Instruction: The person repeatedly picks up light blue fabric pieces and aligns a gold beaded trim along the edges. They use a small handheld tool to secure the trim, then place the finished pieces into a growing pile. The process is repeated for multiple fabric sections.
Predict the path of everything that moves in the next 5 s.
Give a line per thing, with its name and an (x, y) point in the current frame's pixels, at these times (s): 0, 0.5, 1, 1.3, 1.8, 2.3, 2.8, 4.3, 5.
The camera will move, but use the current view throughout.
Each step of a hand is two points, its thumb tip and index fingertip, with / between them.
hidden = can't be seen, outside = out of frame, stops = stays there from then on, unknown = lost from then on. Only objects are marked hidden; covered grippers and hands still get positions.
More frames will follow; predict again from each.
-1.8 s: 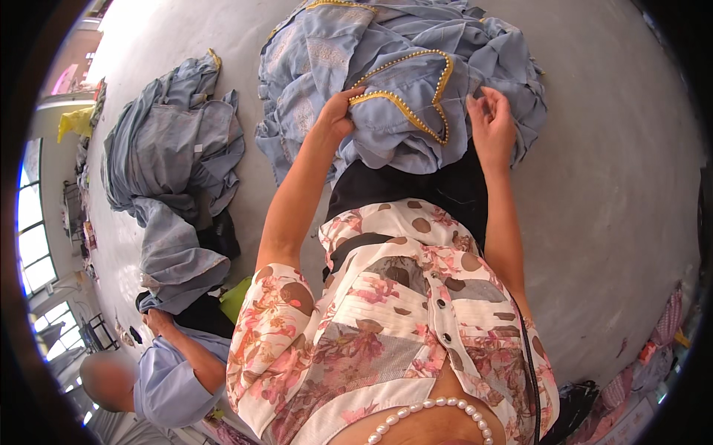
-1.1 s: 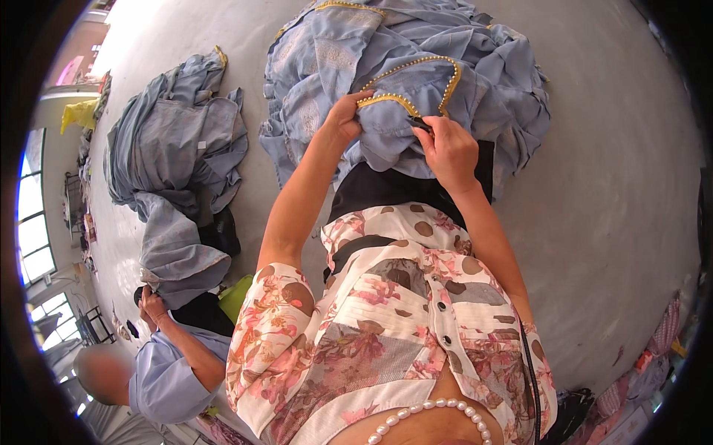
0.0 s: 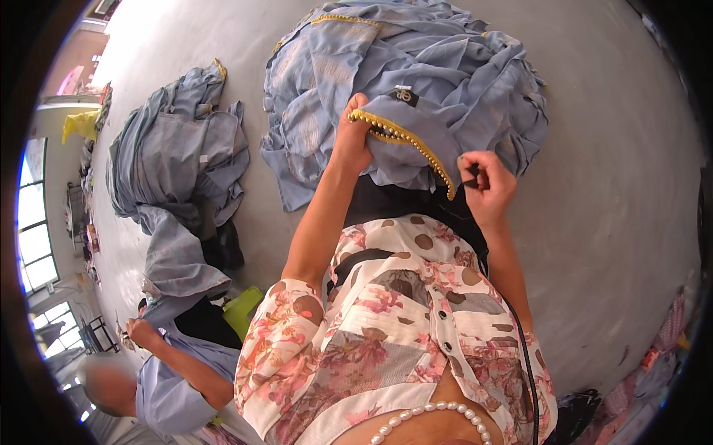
thread snips: (472, 178) (449, 126) (446, 135) (484, 131) (502, 241) (449, 135) (449, 134) (539, 121) (382, 205)
light blue garment with gold beaded trim: (410, 139) (413, 134) (412, 132) (421, 138) (420, 137) (407, 132) (405, 133) (437, 140) (424, 163)
left hand: (377, 108)/(365, 114) (388, 142)/(381, 138) (396, 149)/(388, 147) (396, 149)/(388, 147) (389, 136)/(369, 138) (387, 130)/(365, 136) (384, 130)/(371, 134) (371, 165)/(364, 163) (378, 162)/(389, 125)
right hand: (459, 163)/(467, 158) (439, 135)/(454, 123) (435, 142)/(448, 130) (469, 129)/(475, 120) (460, 239)/(464, 229) (443, 140)/(457, 131) (443, 136)/(458, 129) (518, 102)/(520, 110) (380, 213)/(373, 200)

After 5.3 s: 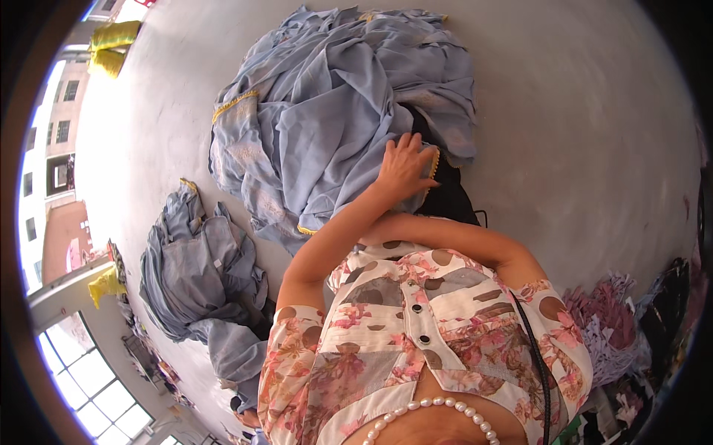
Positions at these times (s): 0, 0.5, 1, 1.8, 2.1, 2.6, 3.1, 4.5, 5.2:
thread snips: (381, 206) (443, 156) (392, 133) (389, 145) (414, 119) (497, 119) (466, 110) (383, 192) (314, 232)
light blue garment with gold beaded trim: (356, 172) (355, 180) (357, 181) (359, 178) (359, 180) (291, 174) (289, 164) (289, 164) hidden
light blue garment with gold beaded trim: hidden hidden hidden hidden hidden (445, 119) (431, 104) (366, 170) (346, 169)
left hand: (430, 176)/(432, 150) (372, 140)/(380, 136) (358, 143)/(363, 140) (361, 153)/(366, 144) (360, 155)/(366, 143) (165, 200)/(156, 204) (363, 179)/(362, 157) (313, 249)/(312, 246) (307, 199)/(312, 197)
right hand: (354, 237)/(344, 223) (424, 155)/(426, 151) (374, 140)/(376, 125) (375, 155)/(385, 141) (396, 123)/(399, 120) (485, 105)/(482, 112) (458, 95)/(460, 101) (374, 194)/(365, 188) (315, 242)/(305, 230)

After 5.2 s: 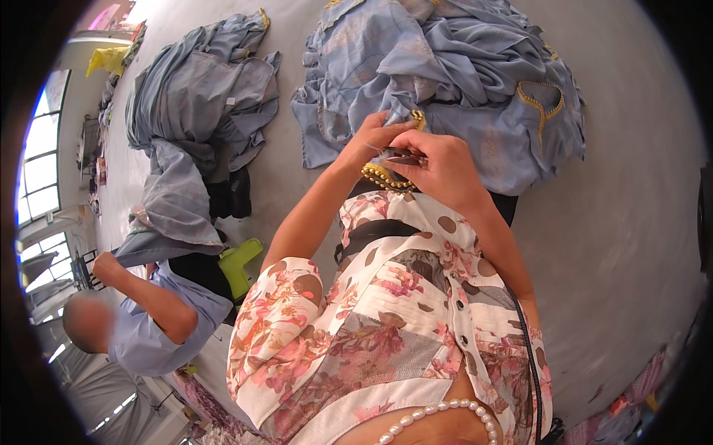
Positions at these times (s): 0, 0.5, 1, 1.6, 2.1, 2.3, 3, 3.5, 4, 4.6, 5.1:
thread snips: (405, 156) (448, 119) (422, 164) (482, 122) (446, 144) (453, 153) (465, 149) (484, 156) (459, 147) (495, 144) (471, 151)
light blue garment with gold beaded trim: (468, 133) (467, 136) (461, 131) (445, 140) (472, 134) (472, 133) (480, 130) stops
left hand: (414, 122)/(414, 124) (416, 128)/(419, 127) (419, 121)/(417, 122) (402, 123)/(406, 119) (401, 147)/(404, 144) (393, 133)/(378, 105) (426, 138)/(428, 136) (428, 147)/(435, 142) (433, 138)/(440, 135) (430, 131)/(442, 130) (434, 128)/(440, 126)
right hand: (396, 165)/(398, 147) (423, 119)/(426, 126) (403, 167)/(420, 159) (458, 121)/(456, 123) (424, 147)/(428, 146) (426, 153)/(433, 150) (463, 152)/(468, 150) (460, 146)/(468, 142) (449, 144)/(461, 142) (485, 141)/(488, 134) (459, 150)/(475, 142)

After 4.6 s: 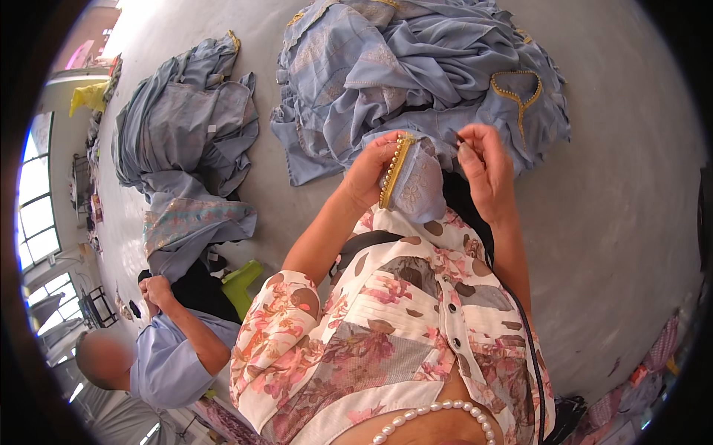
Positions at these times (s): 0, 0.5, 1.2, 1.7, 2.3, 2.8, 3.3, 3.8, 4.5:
thread snips: (468, 147) (445, 156) (444, 146) (541, 139) (501, 161) (525, 177) (501, 179) (490, 234) (511, 156)
light blue garment with gold beaded trim: (448, 131) (453, 129) (468, 124) (447, 112) (459, 157) (456, 149) (469, 151) (469, 153) (456, 134)
left hand: (402, 142)/(414, 139) (407, 137)/(413, 134) (406, 140)/(415, 138) (234, 85)/(243, 72) (489, 127)/(519, 127) (433, 123)/(440, 127) (439, 186)/(442, 173) (431, 105)/(432, 107) (430, 99)/(440, 94)
right hand: (457, 145)/(459, 136) (433, 156)/(449, 146) (439, 155)/(453, 145) (526, 126)/(534, 124) (493, 157)/(501, 151) (517, 165)/(513, 164) (487, 182)/(486, 180) (485, 228)/(488, 224) (497, 162)/(517, 151)

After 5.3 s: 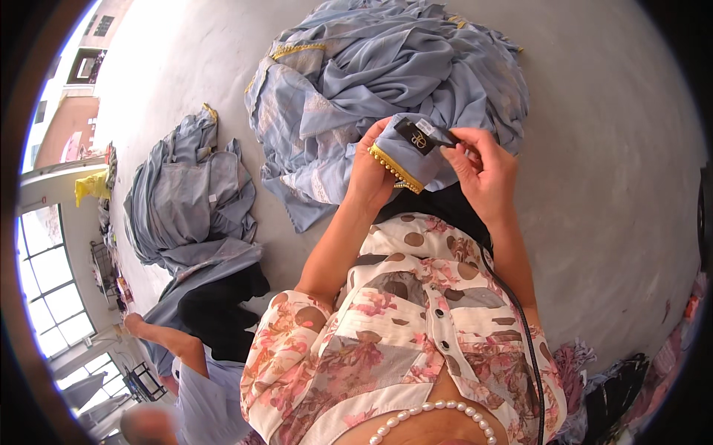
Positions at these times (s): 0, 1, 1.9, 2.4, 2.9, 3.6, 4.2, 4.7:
thread snips: (452, 139) (470, 128) (537, 160) (431, 149) (427, 143) (531, 170) (486, 158) (496, 157)
light blue garment with gold beaded trim: (407, 150) (408, 160) (409, 152) (394, 152) (395, 157) (380, 130) (412, 136) (382, 133)
left hand: (391, 128)/(400, 119) (413, 143)/(419, 132) (317, 129)/(330, 121) (379, 138)/(382, 129) (390, 152)/(399, 137) (185, 179)/(183, 164) (405, 137)/(403, 118) (443, 121)/(446, 115)
right hand: (442, 150)/(455, 136) (455, 139)/(466, 128) (511, 147)/(509, 153) (417, 157)/(432, 141) (417, 150)/(432, 140) (520, 155)/(514, 162) (472, 155)/(476, 147) (439, 202)/(440, 183)

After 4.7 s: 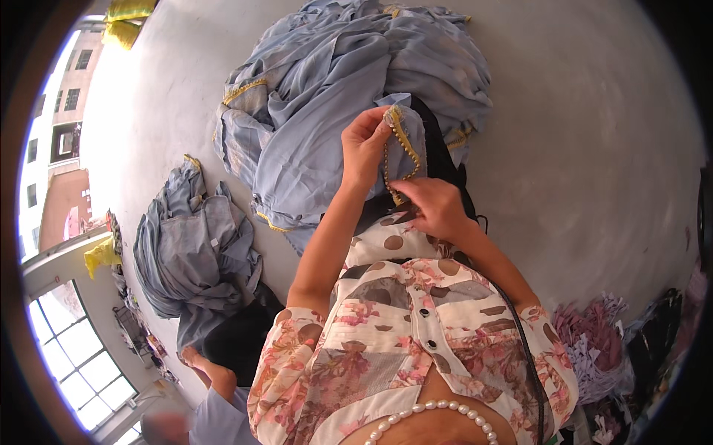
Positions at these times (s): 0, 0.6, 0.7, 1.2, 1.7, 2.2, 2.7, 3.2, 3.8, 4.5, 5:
thread snips: (454, 140) (463, 135) (475, 122) (449, 150) (459, 136) (445, 152) (450, 153) (498, 130) (516, 132) (479, 131) hidden
light blue garment with gold beaded trim: (334, 150) (334, 157) (336, 156) (333, 155) (333, 157) (334, 157) (334, 156) (332, 158) (330, 154) (320, 130) (318, 86)
left hand: (391, 120)/(393, 112) (414, 150)/(415, 141) (414, 152)/(417, 140) (410, 155)/(419, 138) (410, 153)/(420, 139) (414, 158)/(424, 143) (417, 151)/(426, 141) (404, 148)/(415, 139) (388, 148)/(390, 140) (350, 152)/(348, 118) (289, 116)/(277, 97)
right hand: (409, 200)/(402, 182) (433, 128)/(437, 133) (443, 119)/(445, 125) (433, 154)/(444, 147) (450, 138)/(454, 137) (432, 153)/(444, 150) (436, 151)/(443, 149) (498, 122)/(485, 118) (500, 123)/(502, 123) (477, 120)/(465, 129) (483, 123)/(469, 128)

